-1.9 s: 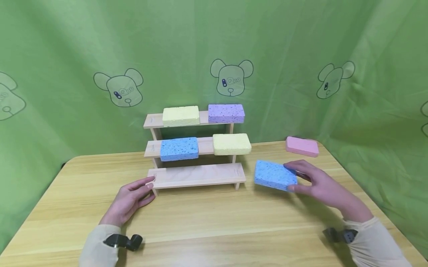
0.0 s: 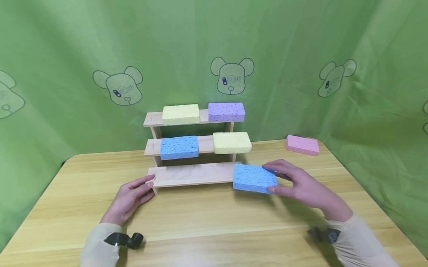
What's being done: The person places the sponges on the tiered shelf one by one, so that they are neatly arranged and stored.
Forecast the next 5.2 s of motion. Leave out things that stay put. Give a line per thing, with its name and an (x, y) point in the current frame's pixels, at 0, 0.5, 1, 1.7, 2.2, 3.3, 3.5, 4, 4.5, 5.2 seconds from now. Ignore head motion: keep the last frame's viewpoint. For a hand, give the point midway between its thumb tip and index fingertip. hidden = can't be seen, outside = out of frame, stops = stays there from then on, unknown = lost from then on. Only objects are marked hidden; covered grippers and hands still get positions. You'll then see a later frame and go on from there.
blue sponge: (255, 179) (245, 178) (238, 179) (228, 179) (221, 179) (203, 178) (199, 178) (188, 179) (182, 179) (178, 180)
right hand: (275, 176) (266, 176) (258, 176) unknown

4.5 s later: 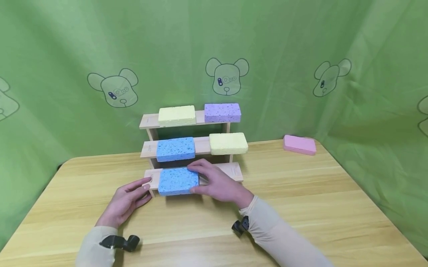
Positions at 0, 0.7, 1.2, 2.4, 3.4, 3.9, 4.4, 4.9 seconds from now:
right hand: (199, 178) (196, 177) (200, 176) (231, 177) (256, 173) (268, 166) (276, 165) (286, 161)

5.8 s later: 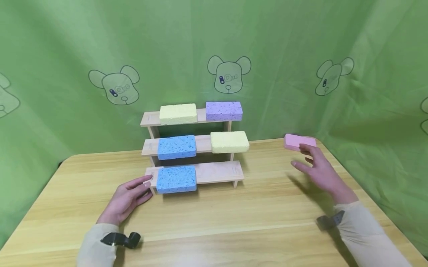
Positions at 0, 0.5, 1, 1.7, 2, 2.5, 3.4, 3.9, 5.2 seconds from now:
pink sponge: (300, 142) (300, 142) (300, 142) (300, 142) (300, 142) (299, 143) (298, 144) (297, 145) (294, 153)
right hand: (305, 152) (314, 148) (319, 147) (317, 144) (311, 149) (312, 149) (311, 148) (312, 147) (310, 153)

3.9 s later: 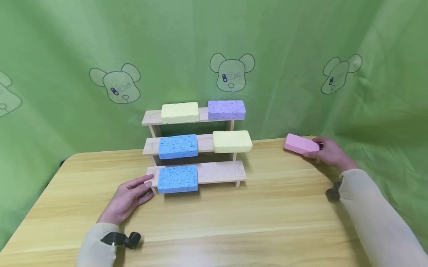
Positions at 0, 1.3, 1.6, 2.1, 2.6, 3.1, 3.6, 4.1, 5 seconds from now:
pink sponge: (302, 145) (299, 153) (295, 155) (293, 157) (291, 159) (290, 162) (289, 165) (289, 169) (286, 173)
right hand: (317, 147) (314, 153) (311, 154) (309, 156) (307, 158) (307, 161) (306, 164) (306, 168) (302, 171)

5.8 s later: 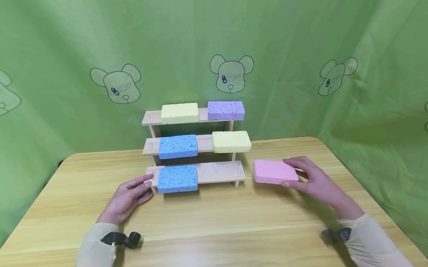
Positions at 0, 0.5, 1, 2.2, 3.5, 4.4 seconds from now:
pink sponge: (276, 172) (270, 172) (265, 173) (251, 170) (234, 172) (232, 171)
right hand: (293, 171) (288, 172) (283, 172) (269, 169) (252, 169) (249, 168)

